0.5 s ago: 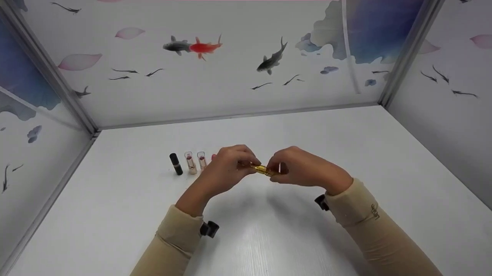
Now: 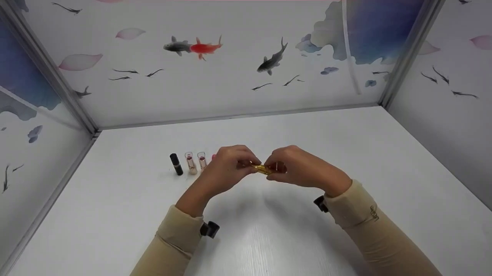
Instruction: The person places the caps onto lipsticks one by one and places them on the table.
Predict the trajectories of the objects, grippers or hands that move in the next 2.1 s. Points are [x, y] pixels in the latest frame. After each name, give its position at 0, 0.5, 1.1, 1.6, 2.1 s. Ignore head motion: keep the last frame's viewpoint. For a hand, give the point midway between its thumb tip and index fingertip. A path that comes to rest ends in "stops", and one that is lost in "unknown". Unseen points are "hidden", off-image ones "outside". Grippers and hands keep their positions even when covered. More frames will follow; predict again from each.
gold lipstick: [263, 169] [260, 167] [260, 162] [261, 159] [257, 160]
left hand: [263, 170] [264, 166] [261, 160] [234, 144] [226, 144]
right hand: [270, 178] [264, 174] [264, 170] [264, 168] [260, 166]

